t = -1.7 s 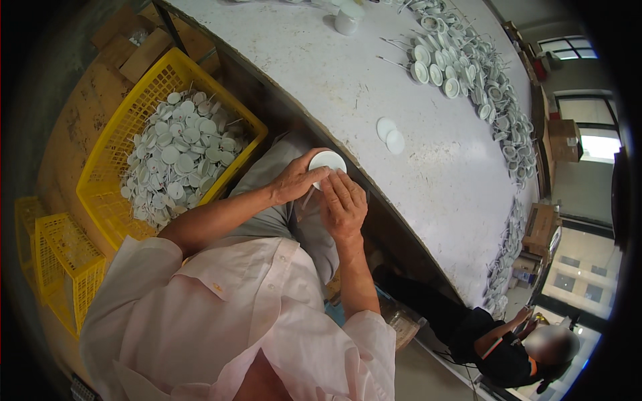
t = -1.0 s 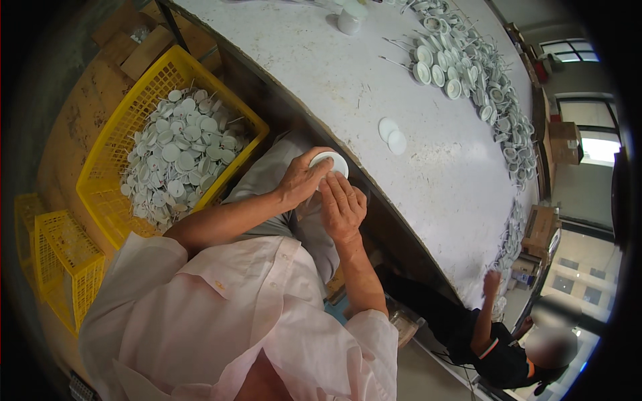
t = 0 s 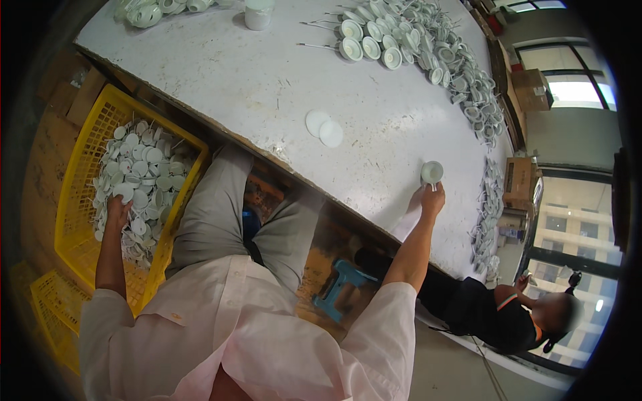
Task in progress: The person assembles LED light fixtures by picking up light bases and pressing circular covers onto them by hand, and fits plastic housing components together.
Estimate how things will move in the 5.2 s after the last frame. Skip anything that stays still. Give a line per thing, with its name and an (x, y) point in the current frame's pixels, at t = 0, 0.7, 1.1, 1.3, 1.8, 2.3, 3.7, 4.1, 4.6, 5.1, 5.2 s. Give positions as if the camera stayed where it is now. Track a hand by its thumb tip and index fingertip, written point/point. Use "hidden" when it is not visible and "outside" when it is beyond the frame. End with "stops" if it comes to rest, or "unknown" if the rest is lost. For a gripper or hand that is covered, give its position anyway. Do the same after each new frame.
white round light base with wire: (432, 172) (335, 175) (214, 192) (212, 190) (216, 198) (228, 197) (169, 176) hidden hidden hidden hidden
white circular cover: (331, 133) (331, 133) (331, 133) (337, 134) (337, 139) (297, 172) (180, 168) hidden hidden hidden hidden
left hand: (120, 194)/(118, 188) (236, 198)/(238, 172) (261, 199)/(247, 156) (255, 200)/(242, 156) (254, 208)/(245, 164) (263, 207)/(256, 158) (192, 177)/(190, 158) (104, 206)/(97, 205) (173, 193)/(176, 199) (190, 188)/(190, 186) (185, 191)/(182, 192)
right hand: (431, 186)/(435, 183) (338, 185)/(331, 182) (287, 184)/(287, 173) (335, 141)/(351, 132) (347, 139)/(347, 141) (308, 168)/(310, 169) (294, 160)/(298, 160) (329, 156)/(330, 156) (328, 160)/(329, 160) (385, 176)/(386, 175) (411, 188)/(415, 187)

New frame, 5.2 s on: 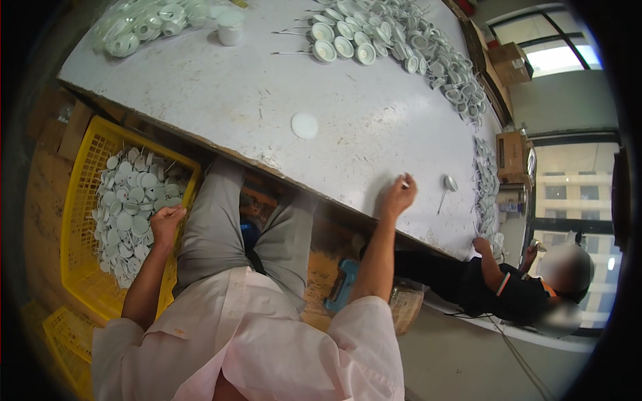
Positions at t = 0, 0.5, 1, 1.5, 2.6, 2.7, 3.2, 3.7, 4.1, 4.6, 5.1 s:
white round light base with wire: (449, 183) (451, 184) (382, 181) (242, 194) (224, 207) (224, 205) (234, 206) (229, 209) (233, 202) (126, 216) hidden
white round light base with wire: hidden hidden hidden hidden hidden hidden hidden (445, 210) (445, 210) (442, 170) (415, 163)
white circular cover: (304, 125) (304, 125) (304, 125) (304, 125) (315, 139) (310, 143) (256, 190) (249, 194) (246, 192) (126, 215) hidden
left hand: (184, 211)/(181, 212) (183, 207)/(181, 215) (257, 209)/(262, 209) (269, 201)/(255, 171) (256, 216)/(243, 182) (256, 214)/(244, 178) (260, 205)/(253, 173) (249, 196)/(247, 174) (246, 193)/(242, 171) (118, 213)/(122, 210) (109, 236)/(104, 234)
right hand: (404, 180)/(409, 179) (437, 209)/(439, 209) (375, 221)/(376, 218) (269, 239)/(270, 233) (325, 138)/(322, 143) (320, 145)/(316, 148) (267, 188)/(270, 185) (257, 190)/(266, 190) (258, 190)/(267, 190) (435, 191)/(444, 191) (413, 196)/(414, 199)

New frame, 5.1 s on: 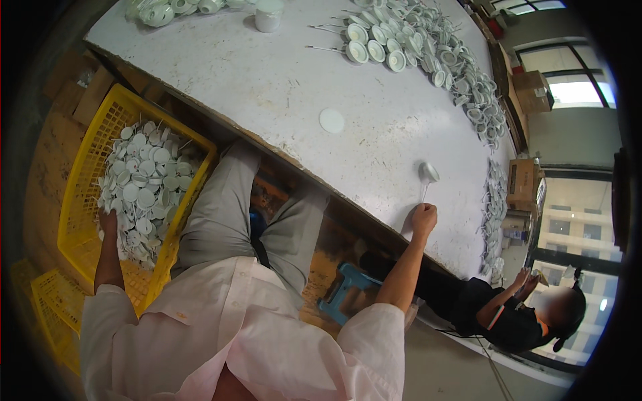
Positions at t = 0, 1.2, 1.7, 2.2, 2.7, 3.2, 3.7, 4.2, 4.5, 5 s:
white round light base with wire: (428, 172) (222, 182) (226, 186) (230, 185) (244, 181) (247, 187) (248, 186) (252, 187) (259, 186) (150, 179)
white circular cover: (332, 120) (332, 121) (330, 124) (337, 137) (313, 159) (266, 179) (266, 180) (268, 181) (273, 180) (152, 180)
left hand: (114, 208)/(108, 204) (251, 195)/(246, 174) (255, 200)/(248, 176) (260, 201)/(252, 168) (271, 194)/(264, 156) (271, 188)/(271, 161) (266, 182)/(267, 161) (267, 182)/(271, 162) (269, 179)/(272, 160) (147, 176)/(147, 174)
right hand: (422, 206)/(423, 209) (335, 125)/(350, 120) (331, 128)/(348, 124) (348, 137)/(344, 144) (322, 165)/(320, 164) (280, 202)/(272, 184) (277, 202)/(270, 184) (282, 201)/(274, 188) (281, 202)/(275, 186) (423, 157)/(431, 153)

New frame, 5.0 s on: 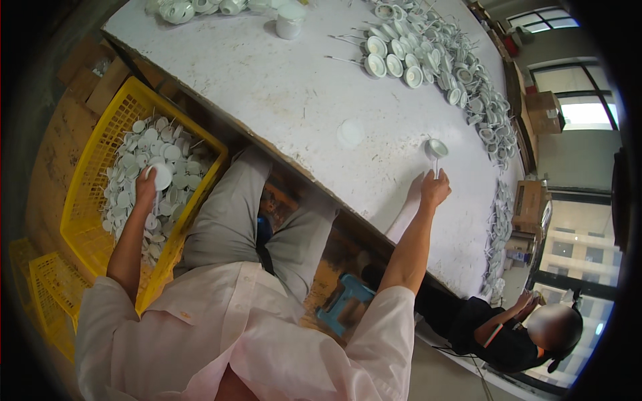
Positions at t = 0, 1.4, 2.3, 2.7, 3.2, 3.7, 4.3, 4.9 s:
white round light base with wire: (435, 148) (215, 193) (247, 196) (256, 195) (260, 191) (258, 190) (261, 196) (262, 201)
white circular cover: (350, 133) (357, 129) (351, 150) (352, 154) (331, 172) (326, 184) (278, 190) (273, 193)
left hand: (154, 172)/(154, 169) (247, 207)/(239, 179) (268, 210)/(263, 176) (271, 210)/(270, 175) (278, 206)/(279, 173) (278, 205)/(279, 170) (282, 204)/(281, 167) (275, 189)/(281, 169)
right hand: (432, 174)/(440, 171) (352, 133)/(372, 128) (357, 155)/(359, 152) (359, 160)/(358, 159) (344, 173)/(339, 177) (335, 189)/(340, 183) (295, 204)/(290, 193) (283, 211)/(280, 196)

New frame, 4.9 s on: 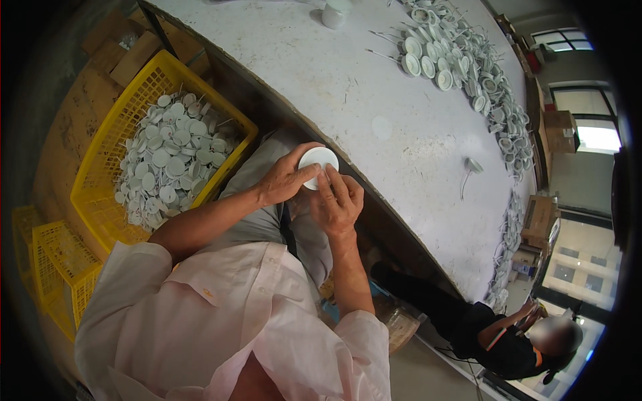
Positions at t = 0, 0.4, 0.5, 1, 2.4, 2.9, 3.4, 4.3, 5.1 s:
white round light base with wire: (318, 167) (319, 166) (320, 168) (251, 151) hidden hidden hidden hidden hidden
white round light base with wire: (472, 165) (472, 165) (472, 165) (472, 165) (294, 148) (286, 158) (292, 162) (298, 170) (305, 174)
white circular cover: (318, 167) (319, 166) (320, 168) (252, 151) hidden hidden hidden hidden hidden
white circular cover: (382, 127) (382, 127) (382, 127) (382, 127) (382, 127) (341, 146) (363, 155) (349, 170) (306, 173)
left hand: (315, 166)/(321, 149) (316, 164)/(323, 149) (318, 164)/(325, 151) (246, 140)/(251, 136) (305, 170)/(301, 139) (295, 179)/(291, 149) (301, 184)/(296, 150) (303, 193)/(301, 155) (306, 191)/(307, 154)
right hand: (319, 189)/(321, 172) (319, 188)/(321, 174) (320, 188)/(322, 176) (414, 168)/(423, 160) (371, 150)/(396, 137) (343, 162)/(348, 150) (364, 158)/(366, 162) (354, 172)/(353, 165) (312, 174)/(317, 171)

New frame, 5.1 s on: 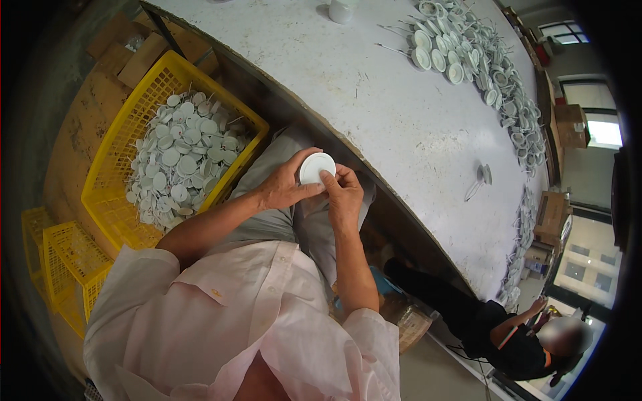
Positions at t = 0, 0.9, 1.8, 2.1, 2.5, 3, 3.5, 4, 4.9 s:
white round light base with wire: (317, 171) (307, 171) (153, 158) hidden hidden hidden hidden hidden hidden
white circular cover: (318, 170) (307, 171) (153, 157) hidden hidden hidden hidden hidden hidden
stack of white circular covers: (342, 9) (342, 9) (346, 5) (344, 8) (335, 32) (330, 46) (334, 51) (337, 53) (335, 59)
left hand: (318, 189)/(318, 151) (303, 177)/(308, 152) (167, 162)/(160, 157) (245, 103)/(248, 94) (338, 34)/(323, 23) (337, 39)/(327, 43) (336, 39)/(326, 46) (337, 45)/(324, 52) (325, 44)/(329, 54)
right hand: (324, 171)/(329, 168) (310, 168)/(323, 175) (334, 20)/(367, 12) (335, 24)/(357, 15) (328, 52)/(342, 36) (351, 66)/(351, 69) (350, 65)/(354, 57) (331, 71)/(347, 54) (353, 70)/(349, 63)

